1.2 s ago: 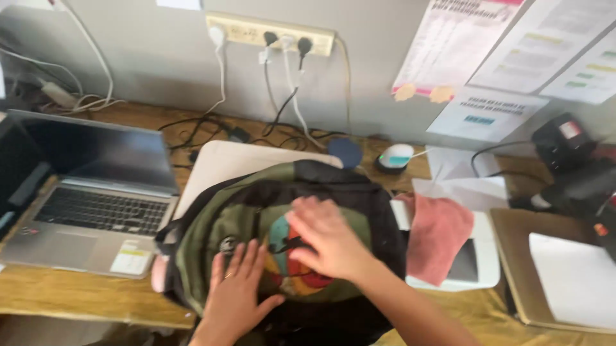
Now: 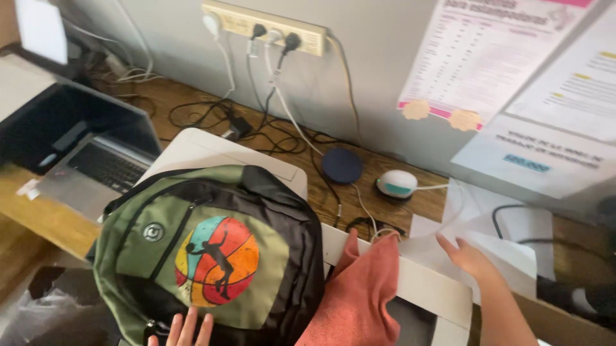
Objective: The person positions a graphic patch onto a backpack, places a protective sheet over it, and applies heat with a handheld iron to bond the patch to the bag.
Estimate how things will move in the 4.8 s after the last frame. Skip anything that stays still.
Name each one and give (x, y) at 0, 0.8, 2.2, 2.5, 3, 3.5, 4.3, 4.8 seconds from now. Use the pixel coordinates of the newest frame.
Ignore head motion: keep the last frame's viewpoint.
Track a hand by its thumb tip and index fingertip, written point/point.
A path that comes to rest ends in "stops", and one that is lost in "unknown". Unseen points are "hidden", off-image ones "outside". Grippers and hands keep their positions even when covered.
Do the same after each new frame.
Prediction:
translucent protective sheet: (467, 252) (394, 222) (233, 257) (228, 257) stops
white and teal mini iron: (397, 183) (397, 183) (397, 183) (397, 183) (341, 203) (251, 236) (205, 260) (206, 262)
left hand: (203, 337)/(208, 313) outside (145, 301)/(153, 289) (154, 320)/(152, 297) (180, 340)/(175, 307) (179, 342)/(178, 307) stops
right hand: (436, 236)/(457, 236) (352, 252)/(356, 222) (213, 300)/(211, 256) (377, 176)/(382, 160) unknown

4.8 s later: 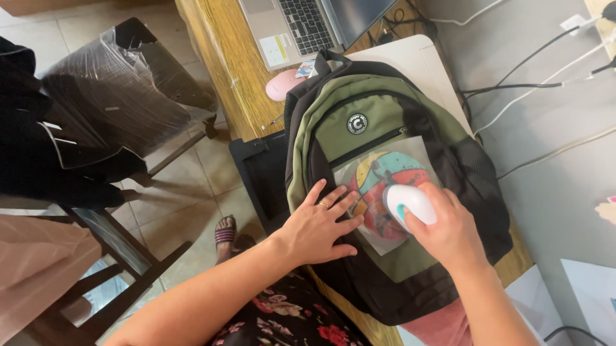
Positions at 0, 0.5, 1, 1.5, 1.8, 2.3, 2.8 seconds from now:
translucent protective sheet: (385, 193) (385, 193) (385, 193) (385, 193) (385, 193) (389, 181) (410, 173)
white and teal mini iron: (410, 205) (424, 199) (402, 200) (443, 203) (457, 199) (526, 228) (552, 246)
left hand: (357, 254)/(363, 219) (356, 254)/(362, 219) (355, 253)/(362, 218) (356, 254)/(363, 219) (357, 251)/(379, 220) (386, 202)/(387, 201) (388, 158)/(390, 161)
right hand: (407, 213)/(422, 187) (425, 204)/(439, 181) (404, 211)/(414, 186) (444, 210)/(461, 185) (457, 204)/(477, 180) (529, 230)/(561, 209) (556, 250)/(591, 230)

